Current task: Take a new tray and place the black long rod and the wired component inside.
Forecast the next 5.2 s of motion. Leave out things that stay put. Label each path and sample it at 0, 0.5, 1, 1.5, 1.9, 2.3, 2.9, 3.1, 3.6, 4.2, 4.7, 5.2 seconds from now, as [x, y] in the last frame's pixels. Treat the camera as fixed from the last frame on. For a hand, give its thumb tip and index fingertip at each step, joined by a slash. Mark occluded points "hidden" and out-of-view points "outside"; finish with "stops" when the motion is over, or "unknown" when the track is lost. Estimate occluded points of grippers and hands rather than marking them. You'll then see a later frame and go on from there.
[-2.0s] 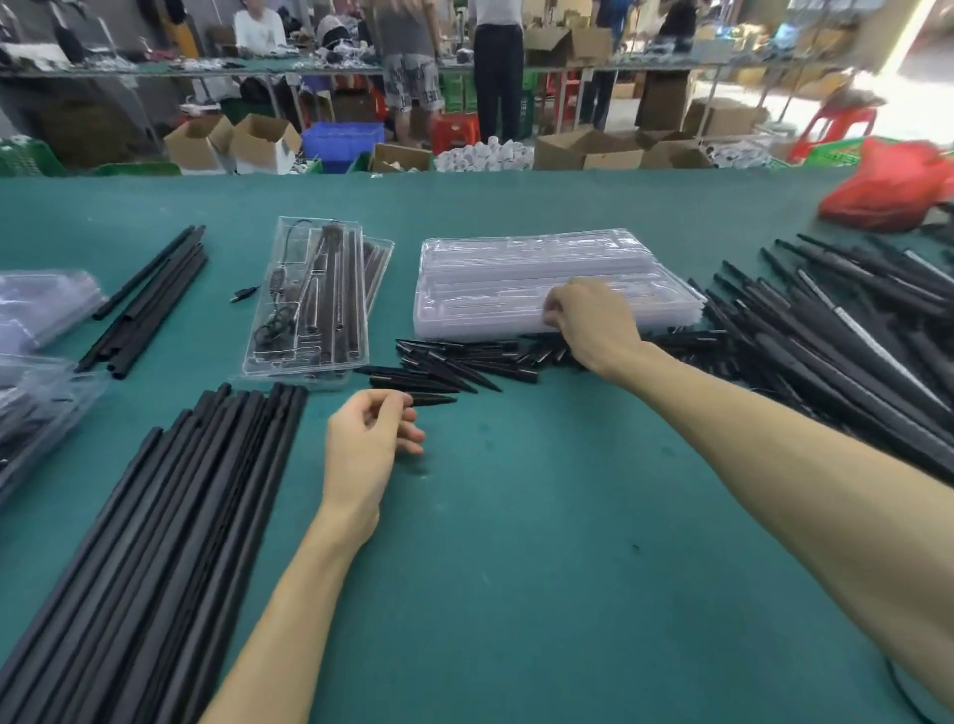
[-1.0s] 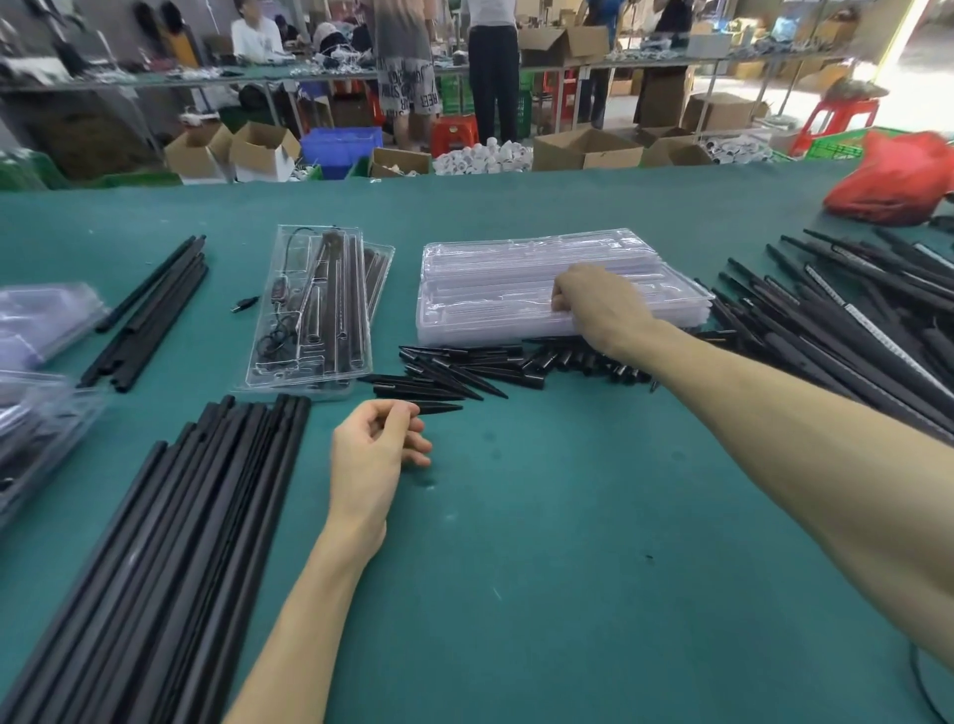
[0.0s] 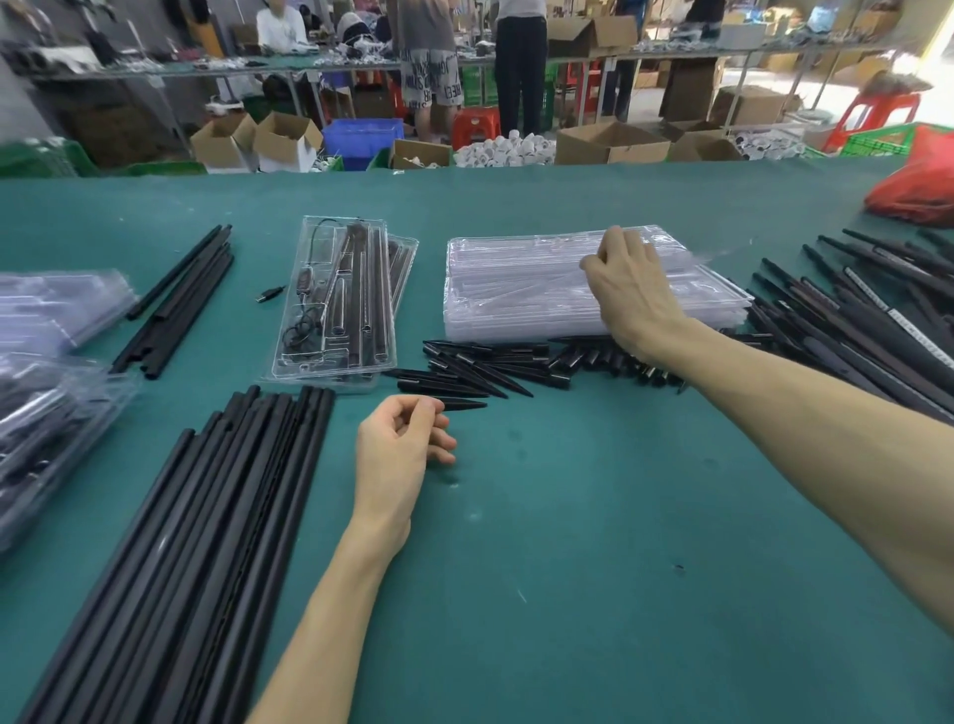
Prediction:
clear plastic tray: [581, 269] [584, 252] [575, 273] [572, 262] [566, 211] [567, 286] [632, 513] [636, 547] [644, 582] [645, 579] [653, 616] [654, 616]
long black rod: [283, 545] [283, 545] [283, 545] [283, 545] [283, 545] [283, 545] [283, 545] [283, 545] [283, 545] [283, 545] [263, 539] [287, 534]
left hand: [426, 402]/[438, 410] [425, 404]/[438, 413] [427, 404]/[439, 412] [428, 405]/[440, 412] [426, 409]/[438, 416] [422, 406]/[434, 413] [448, 418]/[442, 398] [436, 425]/[421, 396] [559, 511]/[541, 451] [570, 524]/[554, 465] [319, 513]/[294, 483] [306, 533]/[288, 531]
right hand: [645, 293]/[610, 281] [632, 227]/[603, 221] [615, 268]/[571, 254] [612, 271]/[586, 253] [612, 262]/[575, 241] [611, 324]/[578, 289] [631, 663]/[651, 564] outside/[626, 584] outside/[628, 654] outside/[631, 655] outside/[625, 649] outside/[629, 655]

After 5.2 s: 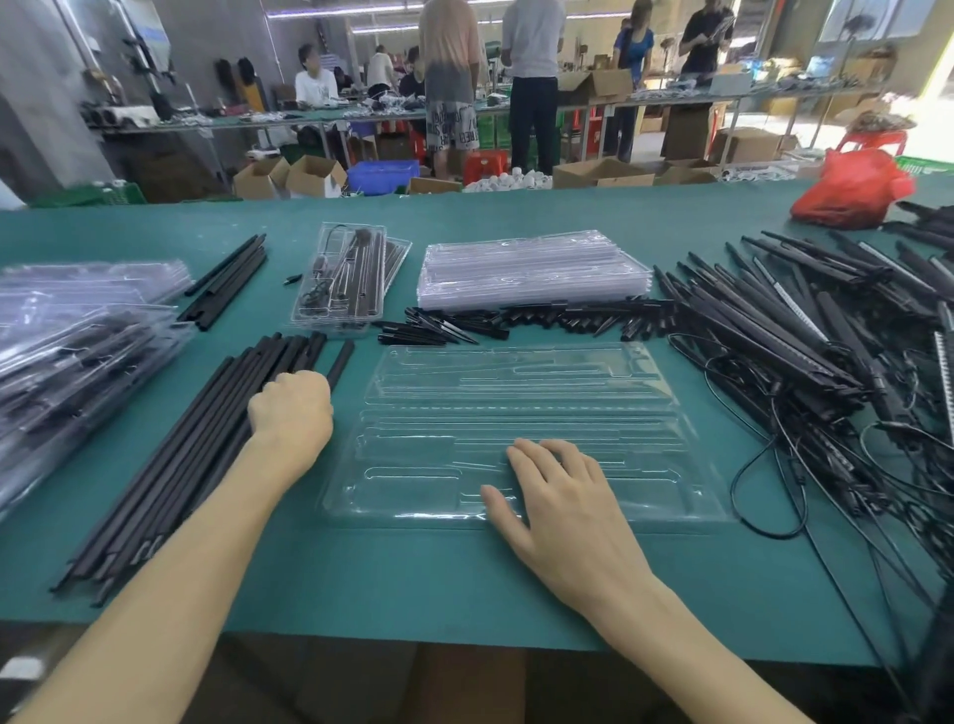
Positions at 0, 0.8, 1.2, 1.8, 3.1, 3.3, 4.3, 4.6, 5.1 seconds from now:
clear plastic tray: [525, 428] [522, 428] [538, 429] [526, 429] [521, 426] [516, 429] [497, 428] stops
long black rod: [298, 421] [400, 311] [473, 392] [528, 424] [515, 423] stops
black wired light bar: hidden hidden outside outside outside outside [927, 360] [936, 360] [932, 341]
left hand: [311, 407]/[299, 406] [406, 298]/[409, 294] [478, 393]/[466, 375] [517, 423]/[526, 413] [526, 389]/[516, 392] [607, 383]/[598, 372] [651, 391]/[625, 367] stops
right hand: [492, 487]/[516, 467] [492, 485]/[515, 467] [493, 486]/[518, 470] [494, 485]/[513, 466] [543, 453]/[537, 441] [591, 445]/[583, 423] [874, 348]/[886, 387] [894, 357]/[896, 386] [932, 339]/[944, 351]

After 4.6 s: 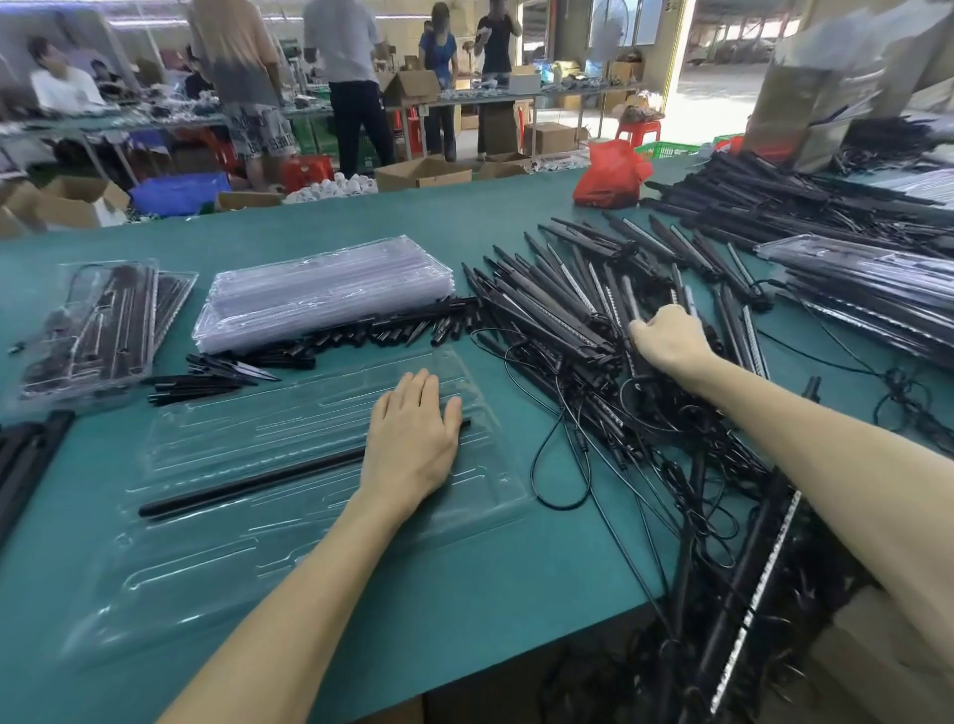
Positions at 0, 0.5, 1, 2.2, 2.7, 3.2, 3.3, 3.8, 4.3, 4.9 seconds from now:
clear plastic tray: [303, 478] [301, 478] [302, 478] [299, 482] [298, 481] [297, 480] [295, 473] [312, 452] [320, 457] [311, 468]
black wired light bar: [663, 321] [659, 304] [679, 238] [445, 360] [288, 440] [388, 289] [459, 246] [585, 291] [622, 319] [622, 319]
black wired light bar: [692, 311] [692, 311] [692, 311] [692, 311] [692, 311] [692, 311] [692, 311] [692, 311] [700, 316] [662, 254]
right hand: [640, 322]/[647, 346] [660, 303]/[673, 309] [666, 240]/[679, 254] [441, 363]/[419, 338] [312, 440]/[311, 444] [426, 292]/[419, 291] [496, 247]/[485, 249] [594, 261]/[600, 289] [668, 332]/[705, 337] [629, 249]/[637, 235]

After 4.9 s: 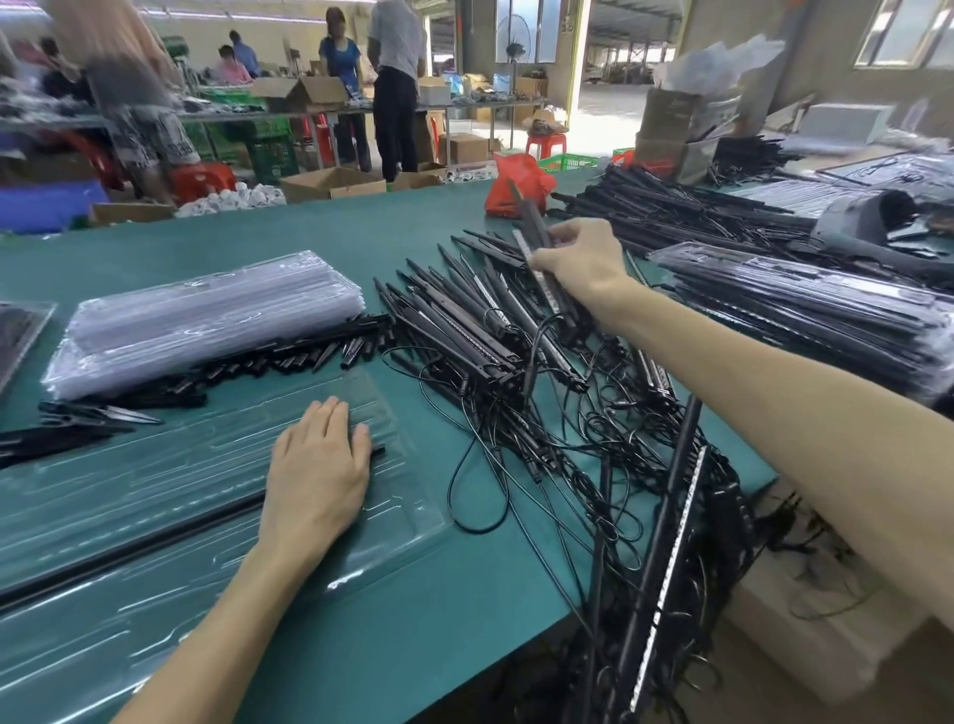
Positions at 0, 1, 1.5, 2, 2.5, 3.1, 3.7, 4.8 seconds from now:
clear plastic tray: [179, 530] [214, 605] stops
black wired light bar: [549, 269] [400, 520] [226, 433] [312, 607] outside outside hidden [393, 681]
left hand: [361, 423]/[341, 396] [334, 458]/[364, 413] [177, 416]/[171, 403] [247, 487]/[281, 454] [449, 456]/[468, 426] [429, 366]/[469, 366] [463, 344]/[475, 362] [513, 362]/[512, 371]
right hand: [528, 261]/[535, 247] [413, 426]/[396, 409] [547, 495]/[499, 455] [477, 405]/[432, 383] [470, 456]/[440, 426] [567, 464]/[585, 432] [607, 316]/[595, 328] [579, 391]/[562, 398]

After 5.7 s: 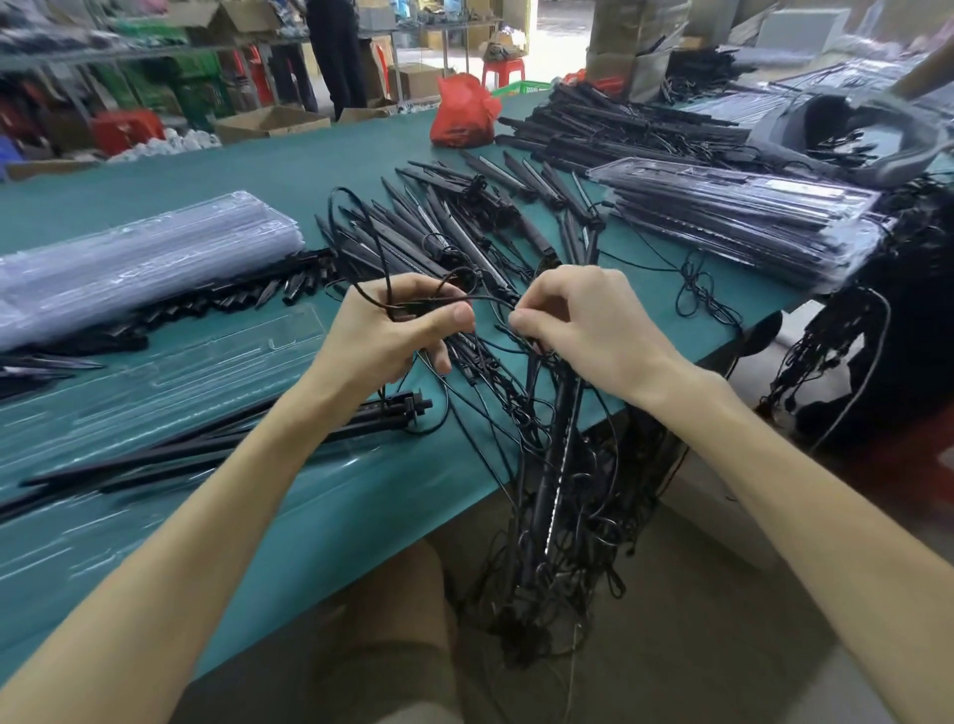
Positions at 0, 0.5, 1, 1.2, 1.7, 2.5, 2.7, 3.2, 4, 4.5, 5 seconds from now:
black wired light bar: [238, 445] [230, 449] [233, 451] [231, 453] [234, 452] [260, 443] [254, 442] [252, 445] [271, 440] stops
black light bar with tangled cord: [559, 440] [567, 442] [575, 456] [573, 464] [562, 462] [578, 474] [581, 479] [552, 455] [563, 451] [579, 454] [578, 461]
left hand: [469, 310]/[462, 305] [481, 326]/[486, 313] [477, 331]/[486, 328] [473, 337]/[482, 339] [495, 363]/[501, 357] [533, 382]/[538, 381] [532, 388]/[532, 390] [519, 377]/[545, 370] [584, 372]/[556, 389] [574, 383]/[541, 400] [579, 379]/[546, 394]
right hand: [511, 313]/[518, 320] [577, 288]/[579, 304] [571, 328]/[574, 346] [575, 315]/[581, 336] [557, 294]/[557, 316] [542, 360]/[580, 370] [557, 368]/[591, 381] [550, 283]/[553, 319] [539, 264]/[528, 304] [561, 334]/[574, 366] [594, 394]/[582, 399]

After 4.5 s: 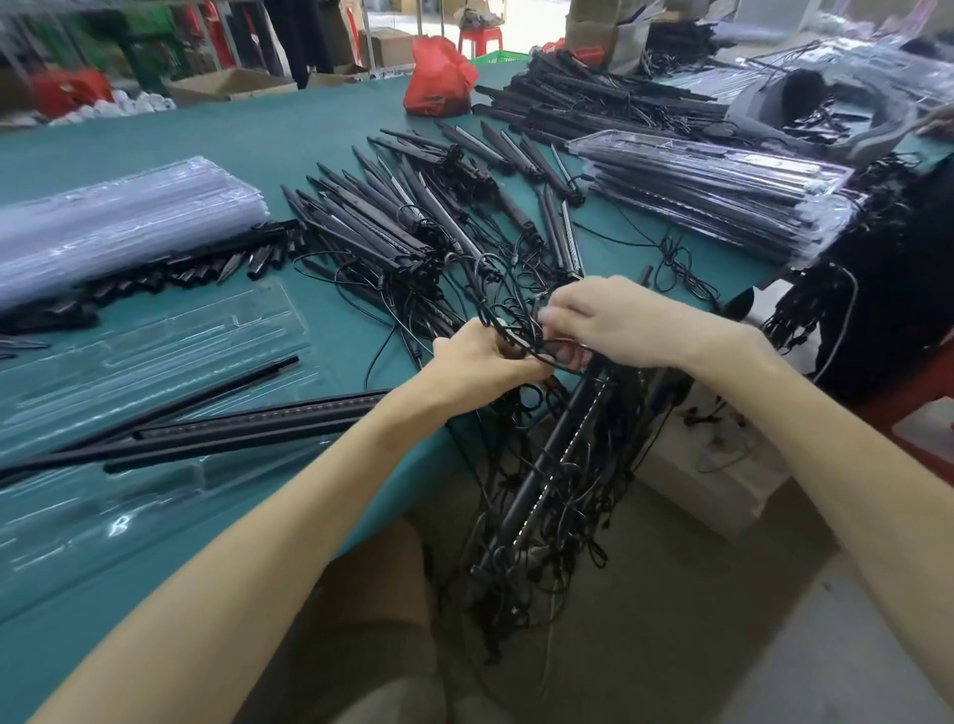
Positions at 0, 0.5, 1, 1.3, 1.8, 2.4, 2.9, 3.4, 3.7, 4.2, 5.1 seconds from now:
black wired light bar: [238, 428] [234, 429] [230, 429] [230, 432] [222, 434] [219, 454] [232, 466] [223, 466] [224, 465] [247, 482] [246, 473]
black light bar with tangled cord: [562, 433] [560, 441] [559, 453] [551, 454] [525, 435] [525, 435] [525, 435] [525, 435] [525, 435] [525, 435] [545, 464]
left hand: [554, 361]/[520, 378] [559, 357]/[526, 373] [567, 359]/[516, 382] [558, 358]/[544, 385] [541, 343]/[553, 346] [511, 320]/[509, 340] [484, 285]/[472, 329] [480, 298]/[468, 305] [485, 316]/[466, 295] [543, 397]/[542, 372] [523, 399]/[545, 378]
right hand: [541, 310]/[554, 343] [575, 372]/[563, 377] [569, 403]/[590, 398] [545, 315]/[570, 342] [554, 183]/[540, 222] [534, 299]/[531, 268] [495, 342]/[504, 339] [509, 317]/[523, 335] [517, 319]/[533, 339] [534, 309]/[542, 329] [557, 263]/[570, 290]

